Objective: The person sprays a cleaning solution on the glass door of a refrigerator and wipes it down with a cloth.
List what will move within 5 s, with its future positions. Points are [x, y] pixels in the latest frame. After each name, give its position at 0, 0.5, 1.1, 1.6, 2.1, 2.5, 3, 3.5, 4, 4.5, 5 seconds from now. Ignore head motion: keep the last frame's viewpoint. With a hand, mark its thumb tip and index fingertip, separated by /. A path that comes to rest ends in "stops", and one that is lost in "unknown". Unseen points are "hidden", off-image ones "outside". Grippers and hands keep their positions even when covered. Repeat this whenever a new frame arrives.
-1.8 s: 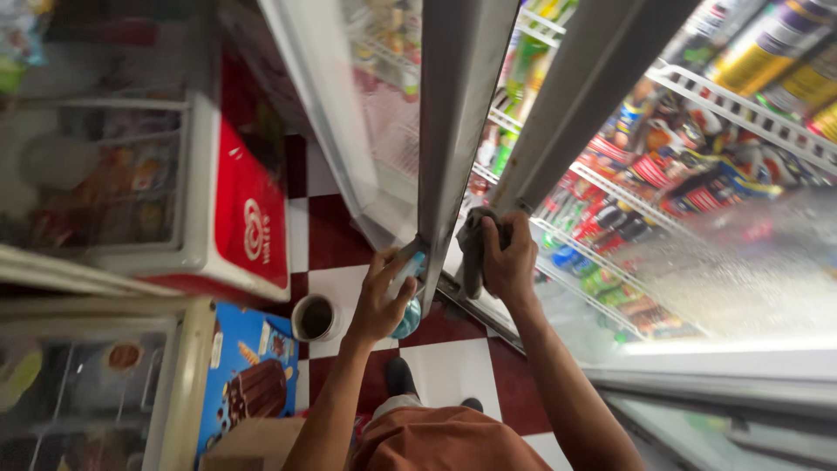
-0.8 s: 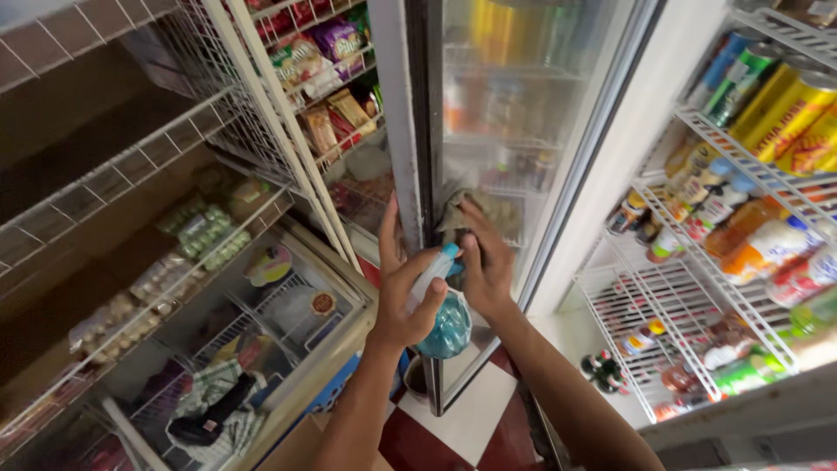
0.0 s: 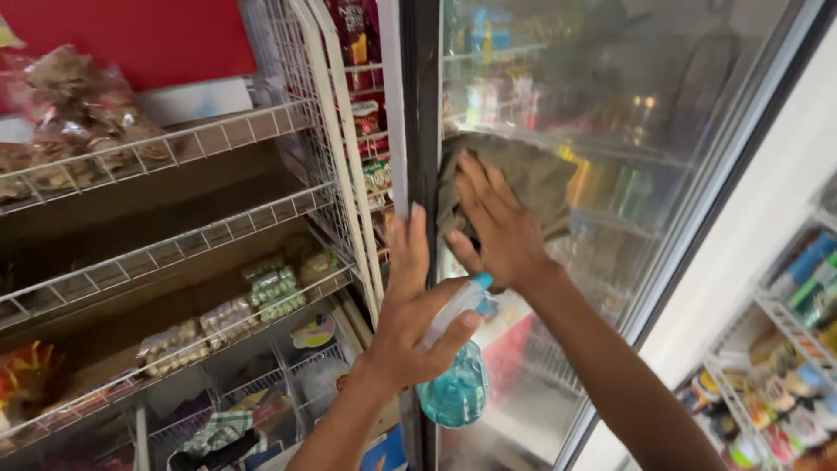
blue spray bottle: [454, 366] [501, 296] [563, 261] [653, 208] [662, 197] [655, 213] [660, 215] [650, 223] [639, 230] [575, 242] [523, 285]
olive-grey cloth: [513, 190] [551, 76] [649, 78] [736, 74] [783, 87] [744, 57] [749, 64] [740, 63] [692, 105] [671, 69] [540, 128]
glass refrigerator door: [575, 222] [647, 206] [641, 200] [597, 178] [600, 161] stops
left hand: [476, 313]/[479, 278] [552, 195]/[533, 173] [620, 172]/[581, 150] [709, 129]/[693, 118] [741, 103]/[707, 104] [720, 115]/[689, 116] [711, 142]/[696, 117] [702, 156]/[684, 137] [685, 160]/[679, 132] [596, 174]/[573, 165] [502, 196]/[499, 181]
right hand: [450, 231]/[461, 178] [479, 134]/[482, 56] [583, 119]/[615, 39] [668, 102]/[703, 37] [812, 76]/[768, 78] [693, 82]/[723, 34] [698, 76]/[741, 38] [698, 70]/[746, 28] [671, 142]/[726, 91] [631, 74]/[695, 10] [502, 165]/[471, 136]

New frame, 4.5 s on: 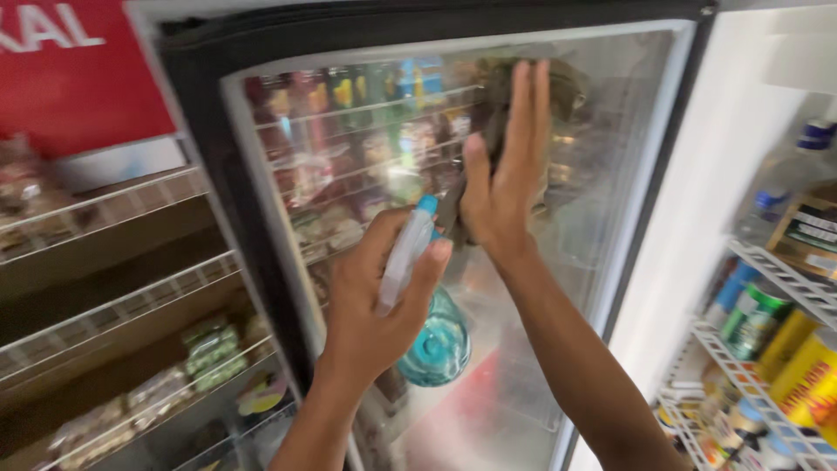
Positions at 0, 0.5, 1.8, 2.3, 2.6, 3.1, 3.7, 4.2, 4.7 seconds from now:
blue spray bottle: [430, 321] [340, 394] [350, 398] [384, 380] [406, 366] [466, 350] [496, 346] [485, 362] [478, 362]
olive-grey cloth: [513, 131] [384, 199] [374, 239] [417, 223] [514, 196] [511, 214] [579, 211] [605, 184] [614, 188]
left hand: [441, 247]/[428, 234] [294, 300]/[321, 270] [334, 325]/[347, 274] [378, 321]/[384, 272] [403, 302]/[413, 274] [481, 258]/[489, 261] [528, 255]/[526, 258] [519, 316]/[507, 278] [518, 310]/[502, 270]
right hand: [477, 137]/[522, 74] [356, 238]/[305, 215] [364, 279]/[351, 220] [399, 243]/[410, 189] [500, 199]/[524, 152] [491, 230]/[506, 189] [598, 200]/[616, 176] [592, 176]/[637, 156] [606, 181]/[643, 159]

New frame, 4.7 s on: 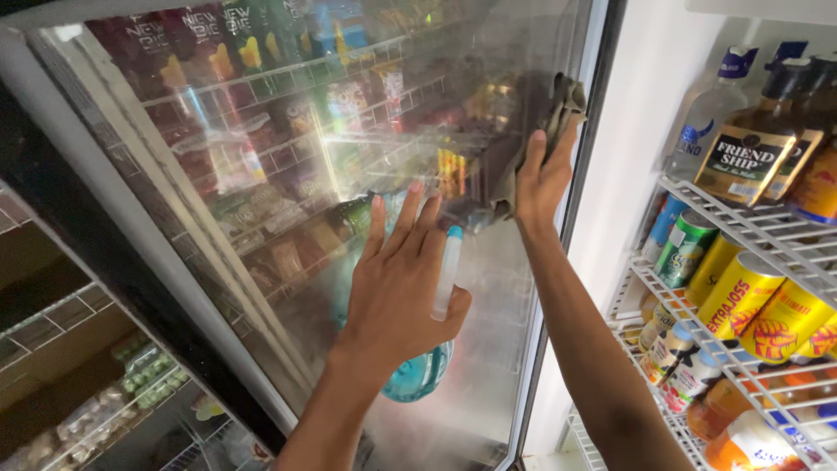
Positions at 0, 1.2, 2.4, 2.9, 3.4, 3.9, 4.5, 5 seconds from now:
blue spray bottle: [421, 347] [461, 337] [454, 356] [381, 436] outside outside outside outside
olive-grey cloth: [547, 137] [540, 193] [529, 212] [388, 272] [299, 275] [331, 278] [380, 273] [374, 326]
left hand: [457, 285]/[436, 243] [489, 284]/[476, 246] [481, 313]/[472, 268] [392, 399]/[385, 355] outside/[316, 435] outside outside outside/[319, 443]
right hand: [538, 131]/[572, 103] [537, 181]/[564, 155] [531, 203]/[553, 170] [408, 288]/[389, 258] [309, 318]/[288, 279] [337, 291]/[318, 253] [391, 283]/[358, 255] [389, 325]/[360, 314]

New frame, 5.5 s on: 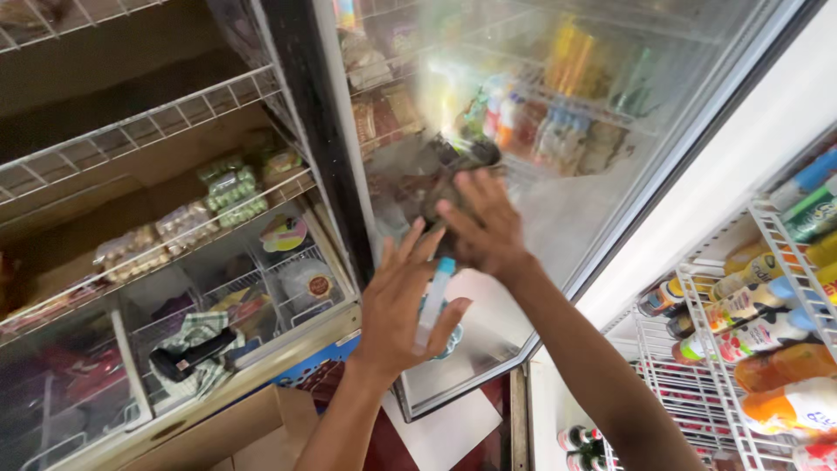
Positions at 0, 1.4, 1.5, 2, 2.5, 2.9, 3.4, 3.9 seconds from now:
blue spray bottle: [441, 324] [532, 277] [536, 278] [555, 269] [560, 272] [560, 257] [551, 255] [537, 257]
olive-grey cloth: [458, 203] [555, 163] [582, 151] [628, 192] [581, 181] [621, 183] [658, 143] [630, 148]
left hand: [468, 297]/[444, 264] [546, 249]/[547, 222] [555, 241]/[553, 218] [596, 217]/[584, 213] [575, 246]/[569, 217] [575, 245]/[574, 218] [565, 246]/[563, 223] [550, 250]/[549, 227]
right hand: [459, 222]/[445, 204] [547, 183]/[555, 155] [581, 166]/[590, 134] [648, 185]/[671, 155] [579, 203]/[595, 169] [635, 180]/[670, 151] [677, 139]/[702, 123] [627, 153]/[647, 122]

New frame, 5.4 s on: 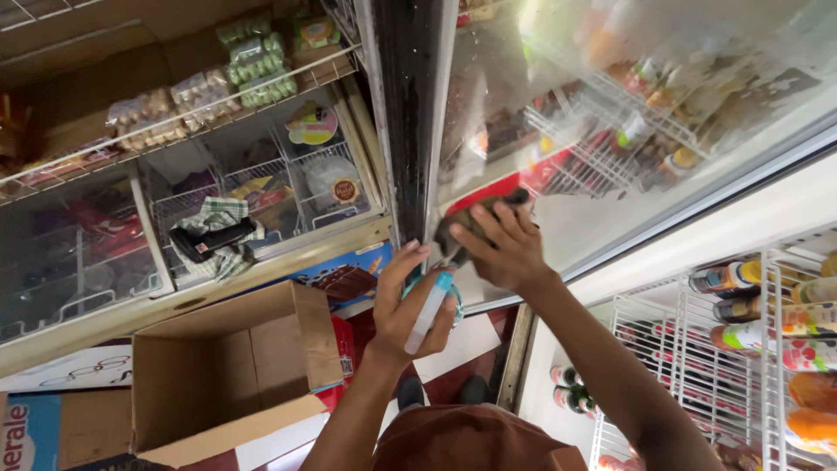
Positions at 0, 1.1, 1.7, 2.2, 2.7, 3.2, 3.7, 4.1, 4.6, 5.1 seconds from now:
blue spray bottle: [432, 304] [480, 294] [531, 283] [578, 270] [608, 258] [615, 259] [624, 260] [617, 262] [611, 257] [569, 265]
olive-grey cloth: [481, 222] [598, 195] [629, 207] [719, 181] [802, 139] [662, 203] [646, 217] [685, 213] [690, 197] [689, 198]
glass refrigerator door: [575, 98] [575, 98] [545, 83] [521, 75] [528, 74] [519, 91] [506, 102] stops
left hand: [448, 293]/[442, 268] [495, 286]/[497, 263] [545, 278]/[552, 256] [593, 269]/[602, 247] [623, 261]/[634, 240] [629, 261]/[639, 242] [659, 244]/[658, 229] [654, 247]/[649, 235] [632, 256]/[632, 237] [592, 267]/[589, 243]
right hand: [474, 239]/[459, 221] [597, 206]/[648, 191] [644, 204]/[681, 196] [734, 183]/[764, 177] [810, 140]/outside [674, 207]/[713, 188] [658, 232]/[674, 227] [705, 220]/[713, 209] [696, 200]/[725, 195] [702, 206]/[723, 186]

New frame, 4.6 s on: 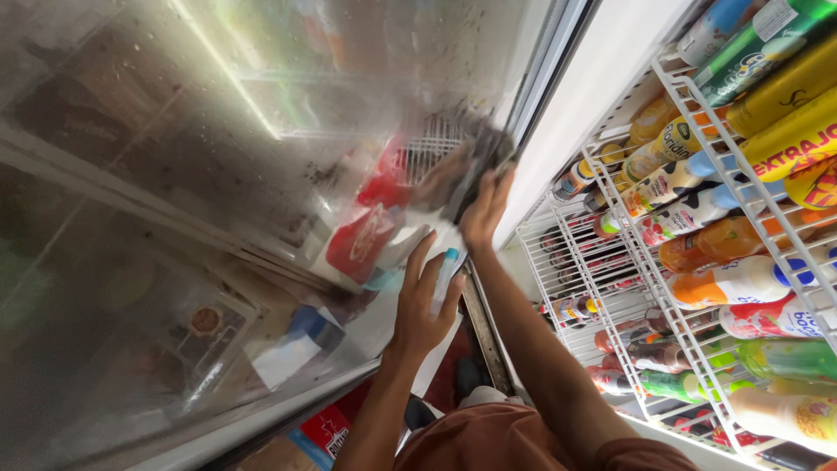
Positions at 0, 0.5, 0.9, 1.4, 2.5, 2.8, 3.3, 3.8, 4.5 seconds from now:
blue spray bottle: [442, 288] [406, 329] [381, 377] [346, 428] outside outside outside [343, 465] [367, 417]
olive-grey cloth: [484, 167] [485, 166] [407, 253] [366, 313] [309, 364] [345, 357] [330, 359] [352, 332] [411, 278]
glass refrigerator door: [262, 183] [262, 183] [263, 210] [320, 208] [329, 220] [336, 221] [338, 220] [344, 221] [309, 230]
left hand: [458, 277]/[449, 254] [426, 319]/[413, 293] [390, 363]/[379, 335] [352, 411]/[337, 382] outside/[316, 448] outside/[317, 445] outside/[329, 441] [347, 450]/[336, 426] [372, 404]/[363, 382]
right hand: [487, 171]/[510, 146] [498, 170]/[505, 139] [418, 267]/[404, 240] [371, 319]/[383, 278] [314, 373]/[304, 383] [368, 358]/[347, 367] [339, 372]/[318, 371] [361, 339]/[350, 330] [410, 277]/[433, 246]

